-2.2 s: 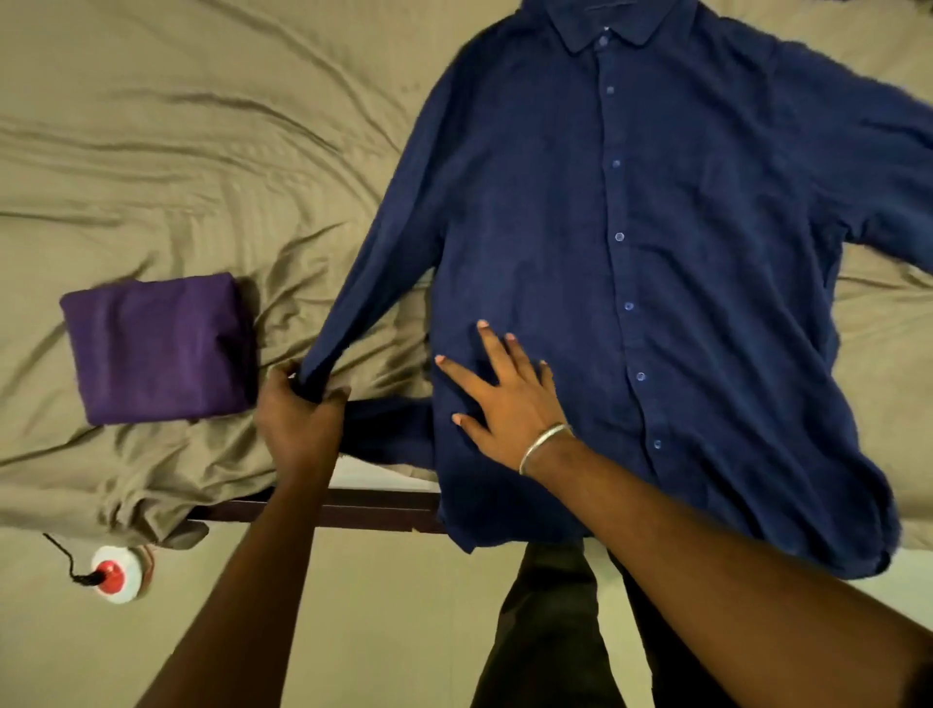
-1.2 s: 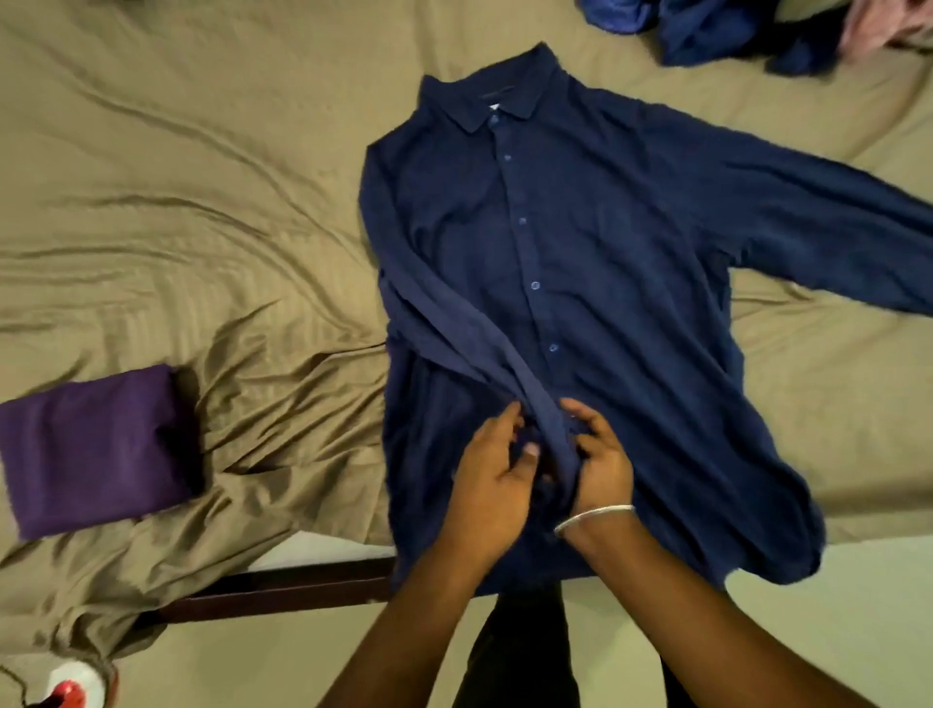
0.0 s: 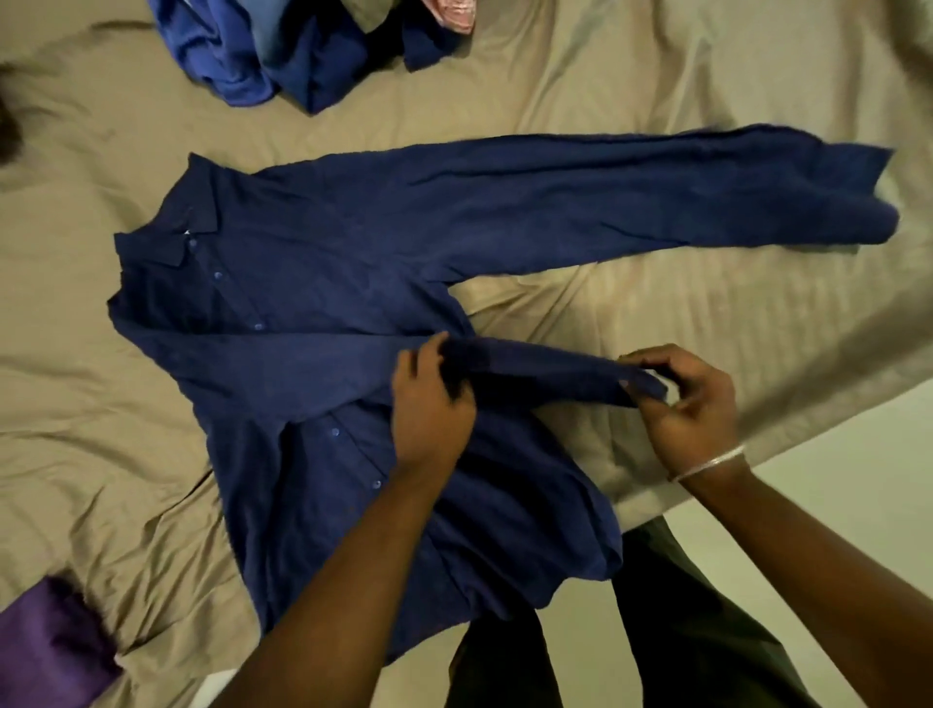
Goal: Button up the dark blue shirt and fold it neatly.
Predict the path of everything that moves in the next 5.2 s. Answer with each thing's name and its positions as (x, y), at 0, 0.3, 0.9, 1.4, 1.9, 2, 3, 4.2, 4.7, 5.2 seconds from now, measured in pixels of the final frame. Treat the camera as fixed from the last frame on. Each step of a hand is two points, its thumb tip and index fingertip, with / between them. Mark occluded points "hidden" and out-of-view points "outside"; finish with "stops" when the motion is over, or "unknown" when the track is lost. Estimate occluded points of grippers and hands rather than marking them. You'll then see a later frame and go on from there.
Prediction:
dark blue button-up shirt: (364, 394) (360, 385) (360, 399) (358, 390) (369, 377) (368, 376) (448, 304) (419, 305) (420, 301) (396, 330)
left hand: (458, 381)/(446, 334) (409, 416)/(409, 370) (410, 447)/(415, 418) (407, 387)/(416, 382) (446, 369)/(445, 367) (447, 355)/(445, 358) (513, 216)/(494, 233) (360, 180)/(344, 196) (365, 156)/(333, 138) (410, 445)/(368, 426)
right hand: (627, 379)/(621, 367) (641, 439)/(629, 456) (600, 431)/(645, 425) (636, 426)/(633, 423) (622, 411)/(620, 409) (663, 395)/(663, 380) (787, 190)/(791, 165) (684, 193)/(697, 141) (686, 192)/(702, 136) (522, 335)/(514, 309)

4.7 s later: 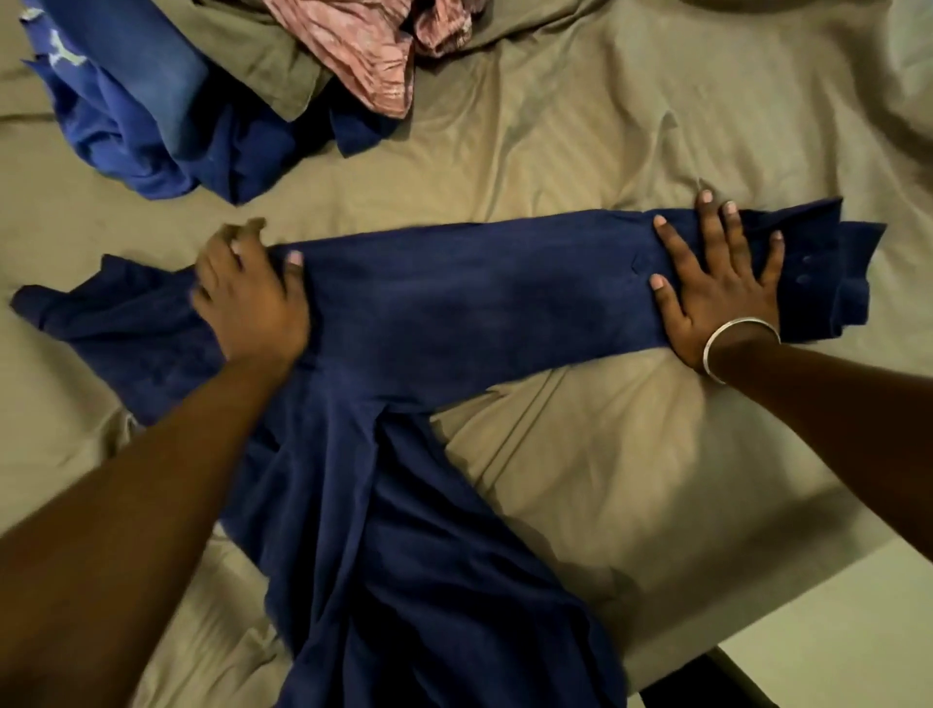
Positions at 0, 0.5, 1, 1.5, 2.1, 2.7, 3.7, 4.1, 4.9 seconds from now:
dark blue button-up shirt: (364, 416) (340, 446) (301, 488) (286, 517) (331, 499) (319, 509) (343, 526) (338, 524) (335, 511)
left hand: (291, 256)/(255, 236) (360, 593)/(311, 568) outside outside outside outside outside outside outside
right hand: (657, 276)/(668, 215) (485, 456)/(475, 421) (338, 665)/(362, 681) (445, 680)/(445, 700) (563, 680)/(558, 656) (582, 693)/(575, 660) (630, 693)/(620, 686) outside outside

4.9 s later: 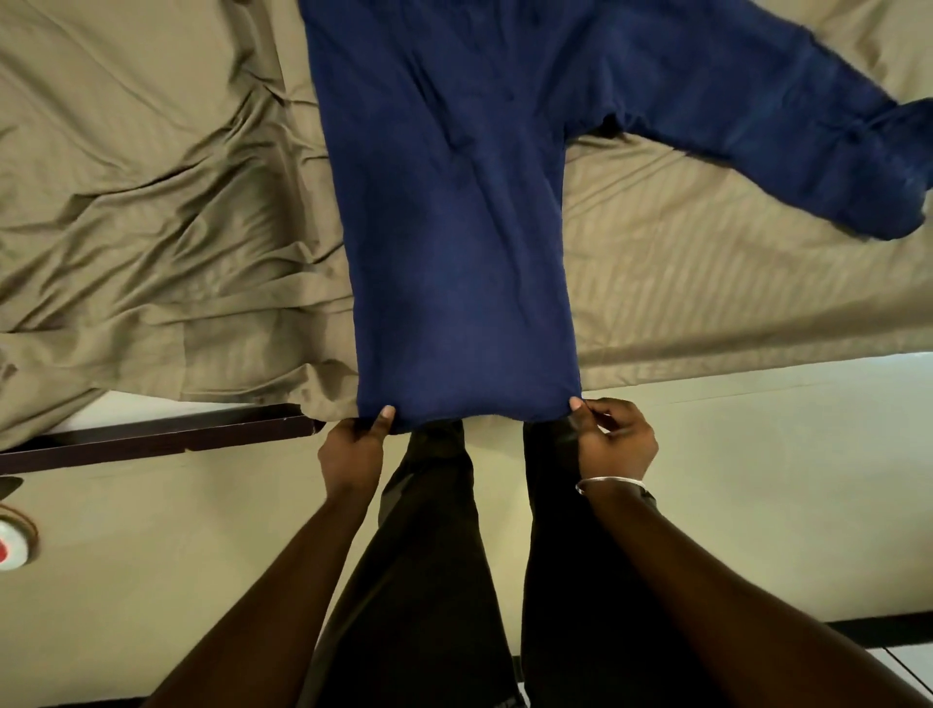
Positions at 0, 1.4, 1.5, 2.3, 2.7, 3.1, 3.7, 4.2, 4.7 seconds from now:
dark blue button-up shirt: (452, 161) (484, 121) (492, 118) (449, 200) (446, 179) (443, 190) (448, 233) (433, 182) (439, 185)
left hand: (385, 403)/(382, 425) (666, 246)/(674, 170) (664, 249)/(674, 172) (455, 398)/(447, 391) (412, 439)/(408, 439) (394, 431)/(374, 405) (396, 456)/(393, 452) (320, 338)/(328, 328) (383, 321)/(368, 327)
right hand: (571, 401)/(579, 403) (864, 180)/(881, 185) (869, 183)/(891, 171) (489, 492)/(453, 465) (472, 519)/(467, 477) (520, 405)/(555, 389) (539, 428)/(570, 407) (560, 294)/(566, 295) (531, 307)/(539, 303)

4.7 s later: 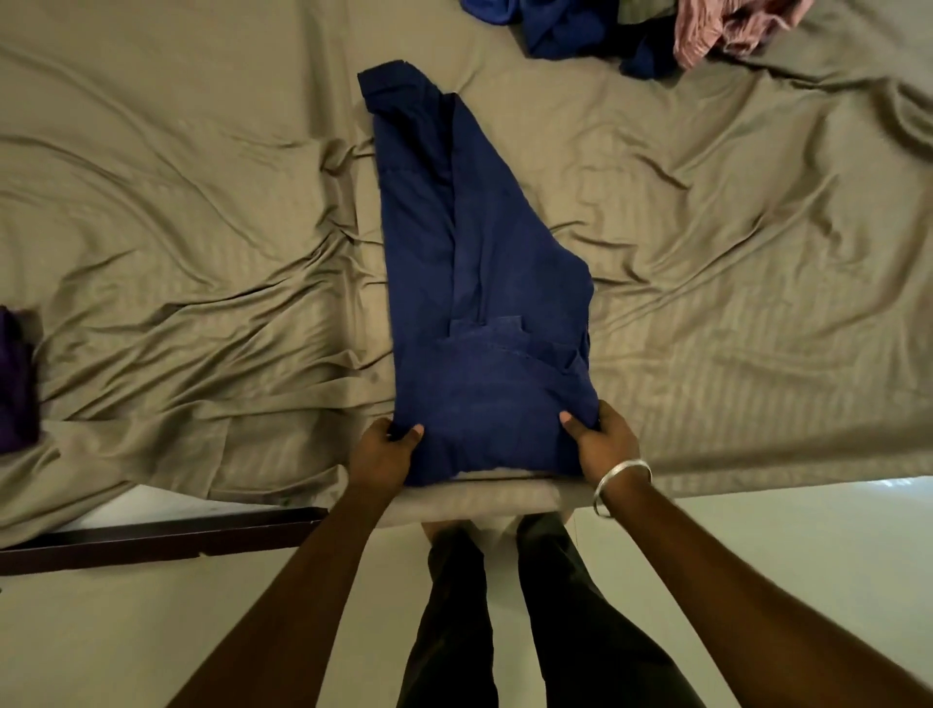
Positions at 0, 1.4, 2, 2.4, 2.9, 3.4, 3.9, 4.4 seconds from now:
dark blue button-up shirt: (481, 307) (491, 355) (468, 282) (442, 293) (442, 291) (444, 293) (442, 294) (446, 305)
left hand: (423, 423)/(404, 430) (408, 391)/(412, 353) (386, 231)/(374, 243) (342, 260)/(335, 259) (424, 247)/(398, 218) (427, 256)/(400, 222) (389, 274)/(361, 291) (376, 294)/(358, 312)
right hand: (563, 415)/(569, 412) (591, 369)/(595, 346) (518, 211)/(542, 230) (517, 230)/(510, 244) (461, 220)/(492, 199) (448, 343)/(467, 261) (479, 256)/(518, 262) (483, 260)/(488, 265)

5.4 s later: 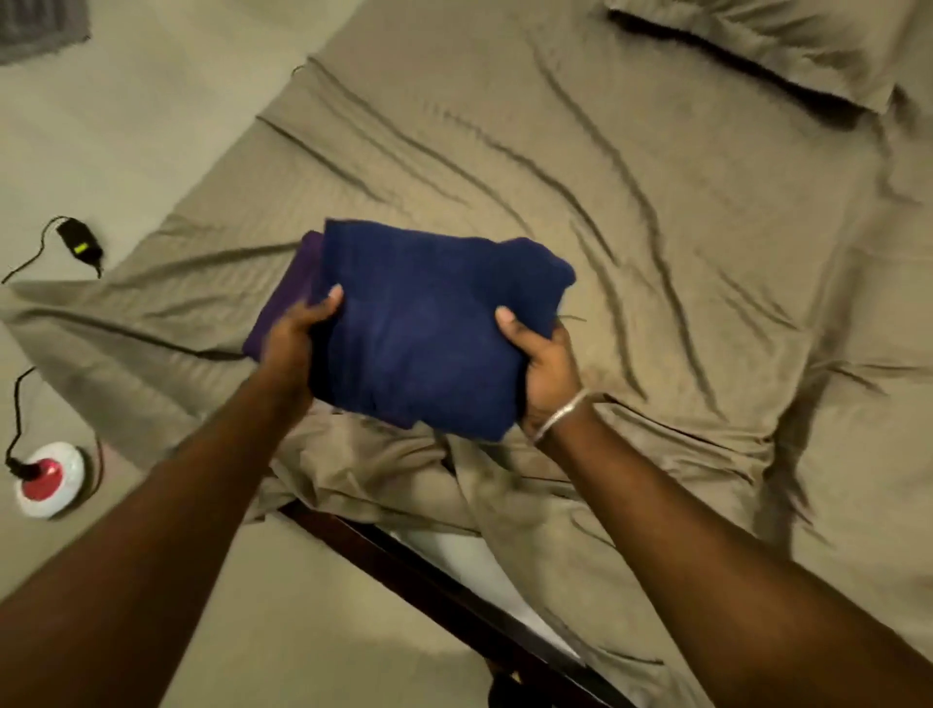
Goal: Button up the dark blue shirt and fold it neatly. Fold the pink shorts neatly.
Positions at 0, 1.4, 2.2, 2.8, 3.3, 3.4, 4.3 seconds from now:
dark blue button-up shirt: (430, 328) (483, 353) stops
left hand: (359, 292)/(372, 291) (684, 402)/(692, 364) outside outside outside outside unknown
right hand: (495, 310)/(491, 293) (859, 456)/(894, 438) outside outside outside unknown

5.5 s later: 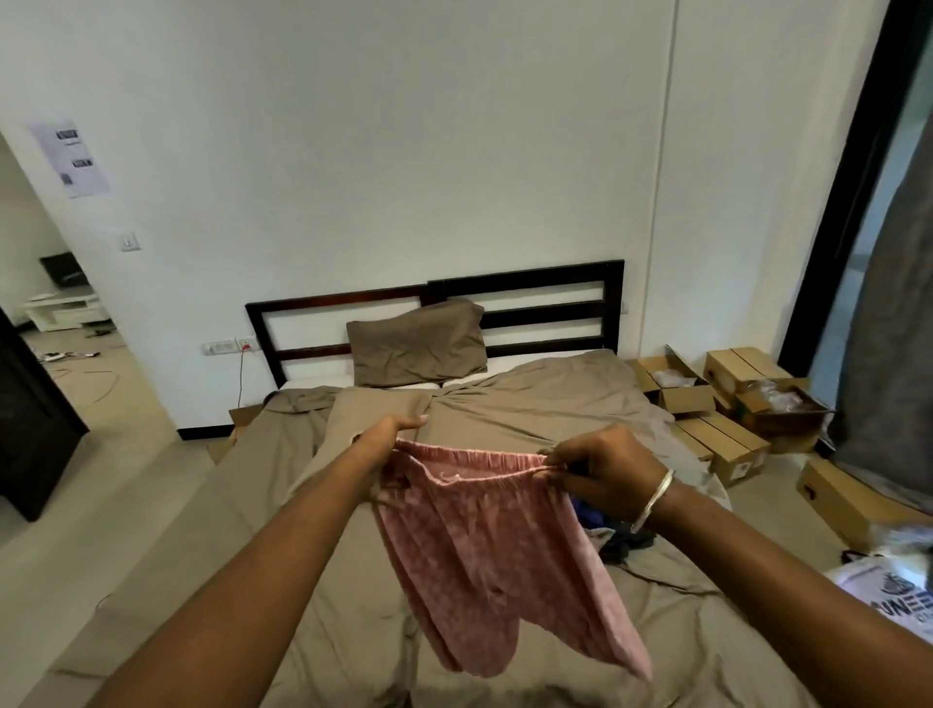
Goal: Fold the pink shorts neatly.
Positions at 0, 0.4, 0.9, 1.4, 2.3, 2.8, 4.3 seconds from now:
pink patterned shorts: (496, 547) (451, 578) (388, 600) (372, 597) (358, 574) (421, 585) (482, 694)
left hand: (430, 426)/(423, 456) (389, 480)/(409, 416) (350, 536)/(429, 486) (342, 495)/(364, 490) (341, 459)/(336, 456) (374, 447)/(383, 436) (466, 652)/(455, 628)
right hand: (539, 477)/(542, 471) (506, 483)/(485, 450) (428, 482)/(410, 461) (427, 457)/(421, 448) (433, 446)/(426, 437) (444, 442)/(444, 440) (506, 652)/(511, 645)

